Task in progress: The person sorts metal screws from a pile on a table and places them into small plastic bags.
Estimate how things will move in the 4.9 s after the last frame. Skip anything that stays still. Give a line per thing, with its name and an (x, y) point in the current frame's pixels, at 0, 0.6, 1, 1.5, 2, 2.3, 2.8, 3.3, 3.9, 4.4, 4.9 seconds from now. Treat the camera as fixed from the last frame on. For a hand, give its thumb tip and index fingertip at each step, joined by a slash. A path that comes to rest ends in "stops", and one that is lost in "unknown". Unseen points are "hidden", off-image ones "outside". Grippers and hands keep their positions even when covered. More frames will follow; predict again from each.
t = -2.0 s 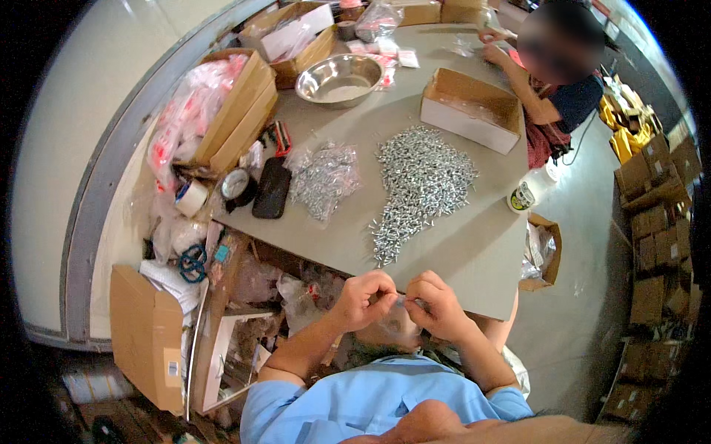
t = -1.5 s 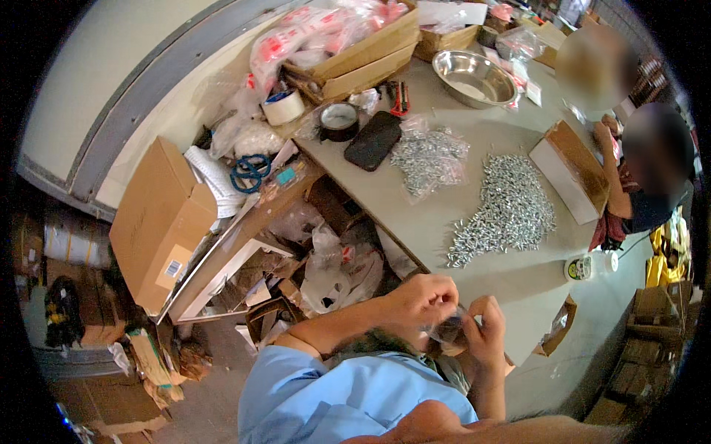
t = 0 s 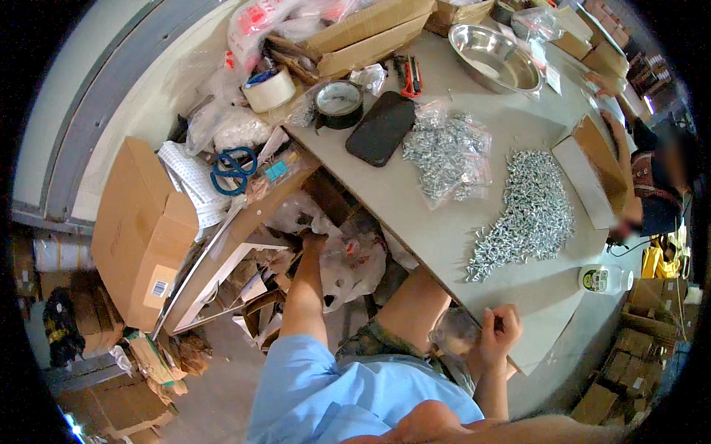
white cloth: (298, 214) (303, 233) (250, 250) (297, 376) (366, 317) (362, 300) (342, 292) (352, 304) (340, 291) (336, 296) (342, 297)
left hand: (326, 237)/(317, 232) (277, 234)/(272, 229) (163, 250)/(170, 229) (294, 328)/(304, 329) (374, 342)/(377, 332) (366, 341)/(369, 325) (283, 270)/(331, 266) (299, 294)/(300, 283) (249, 269)/(261, 268) (200, 267)/(213, 262) (301, 316)/(286, 272)
right hand: (487, 312)/(492, 317) (484, 309)/(489, 315) (483, 308)/(488, 312) (355, 376)/(337, 365) (407, 328)/(402, 308) (385, 336)/(403, 294) (420, 305)/(423, 306) (427, 296)/(422, 297) (442, 296)/(440, 296) (470, 271)/(465, 270) (403, 303)/(394, 295)

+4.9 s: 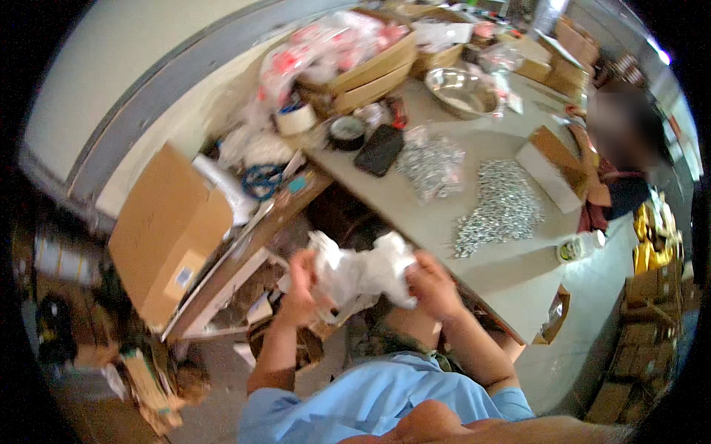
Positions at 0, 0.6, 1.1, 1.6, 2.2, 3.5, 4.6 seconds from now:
white cloth: (360, 272) (360, 150) (372, 113) (369, 117) (374, 123) (366, 120) (309, 287)
left hand: (324, 291)/(312, 255) (348, 98)/(350, 72) (421, 101)/(424, 94) (419, 120)/(426, 116) (419, 130)/(432, 129) (419, 115)/(426, 113) (303, 254)/(312, 236)
right hand: (411, 269)/(403, 265) (493, 287)/(495, 284) (511, 309)/(515, 309) (517, 309)/(522, 309) (510, 312)/(515, 312) (515, 310)/(519, 310) (520, 298)/(521, 302)

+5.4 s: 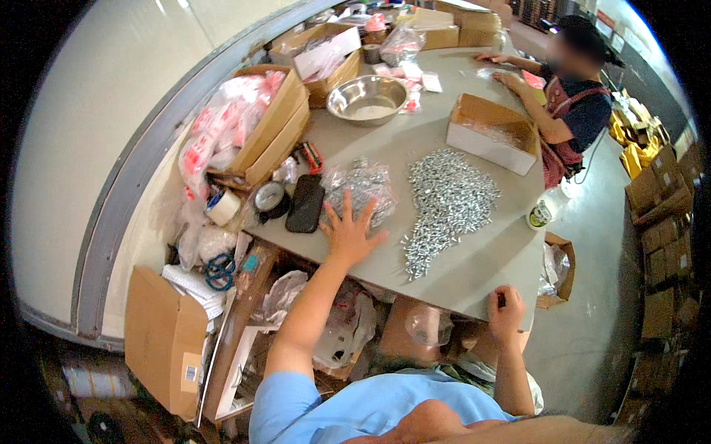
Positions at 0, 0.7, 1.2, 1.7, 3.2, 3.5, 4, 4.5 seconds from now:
heap of bagged screws: (360, 192) (364, 159) stops
small clear zip bag: hidden hidden hidden (493, 139) (352, 287) (383, 333) (385, 332) (400, 344)
small bunch of screws: hidden hidden hidden hidden hidden (441, 275) (443, 272) (466, 285)
left hand: (381, 235)/(371, 202) (447, 152)/(444, 135) (486, 142)/(487, 142) (493, 132)/(491, 130) (347, 275)/(344, 272) (377, 331)/(378, 324) (382, 332)/(381, 321) (399, 344)/(395, 346)
right hand: (494, 295)/(498, 294) (486, 299)/(490, 296) (481, 305)/(488, 303) (483, 297)/(487, 295) (416, 283)/(402, 271) (443, 285)/(439, 265) (453, 290)/(455, 268) (464, 293)/(466, 275)

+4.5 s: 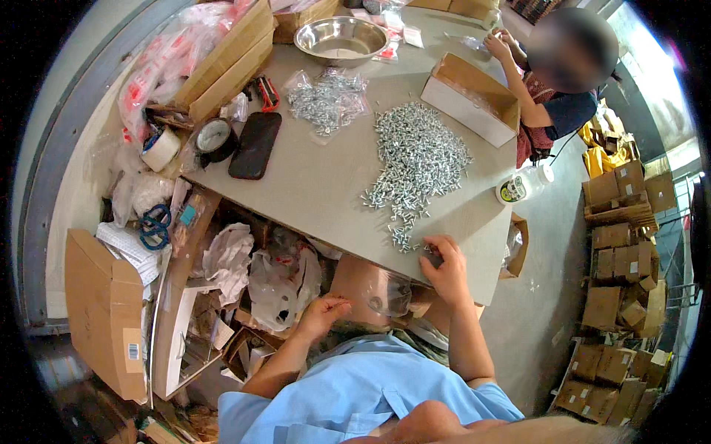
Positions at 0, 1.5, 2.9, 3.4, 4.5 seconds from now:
small clear zip bag: (351, 307) (375, 311) stops
left hand: (350, 308)/(346, 310) (387, 315)/(383, 305) stops
right hand: (425, 259)/(429, 240) (414, 258)/(414, 248) (411, 242)/(417, 229) (399, 268)/(399, 259) (400, 236)/(407, 229)

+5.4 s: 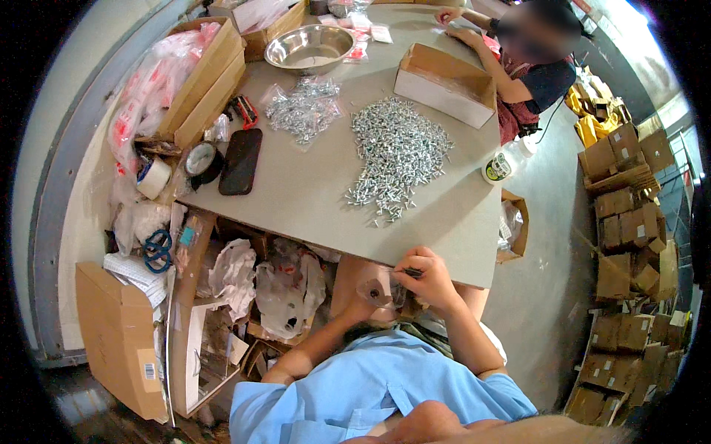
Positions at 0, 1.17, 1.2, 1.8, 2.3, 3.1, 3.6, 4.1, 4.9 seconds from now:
small clear zip bag: (371, 302) (361, 288) (362, 287) hidden hidden hidden hidden hidden hidden
small clear zip bag: hidden hidden hidden hidden hidden (408, 86) (340, 290) (374, 302) (375, 307)
small bunch of screws: hidden hidden hidden hidden hidden hidden (392, 216) (411, 233) (410, 254)
left hand: (391, 301)/(380, 291) (361, 279)/(358, 276) (362, 279)/(358, 276) (393, 84)/(391, 79) (418, 80)/(413, 79) (406, 74)/(397, 80) (338, 289)/(331, 289) (388, 307)/(381, 294) (390, 312)/(386, 305)
right hand: (397, 276)/(398, 271) (373, 283)/(374, 278) (373, 284)/(374, 279) (432, 244)/(437, 243) (428, 249)/(433, 246) (428, 245)/(431, 238) (402, 226)/(394, 207) (412, 243)/(410, 222) (406, 254)/(407, 246)

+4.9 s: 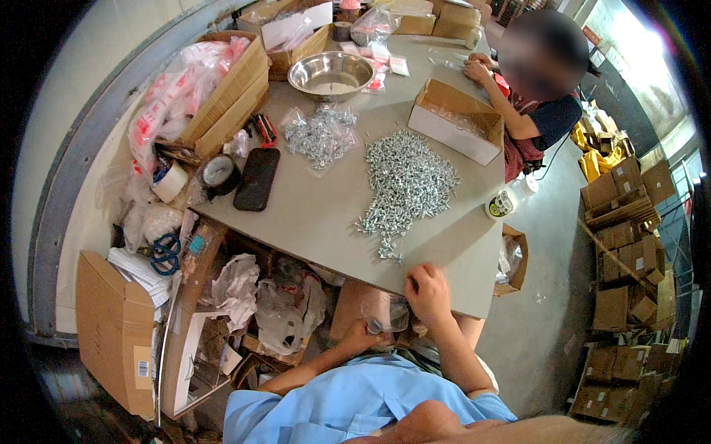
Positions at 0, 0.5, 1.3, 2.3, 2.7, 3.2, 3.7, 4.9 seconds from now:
small clear zip bag: (374, 331) (375, 328) (375, 328) (374, 327) (375, 327) (376, 326) (374, 326) (356, 307)
left hand: (388, 336)/(384, 330) (387, 330)/(382, 327) (386, 332)/(384, 324) (388, 332)/(384, 326) (387, 333)/(384, 325) (388, 331)/(383, 325) (386, 331)/(382, 325) (364, 315)/(367, 297)
right hand: (408, 282)/(410, 275) (395, 258)/(397, 251) (392, 252)/(391, 242) (391, 287)/(390, 277) (379, 256)/(385, 248) (389, 251)/(395, 239) (390, 263)/(395, 257) (365, 324)/(368, 314)

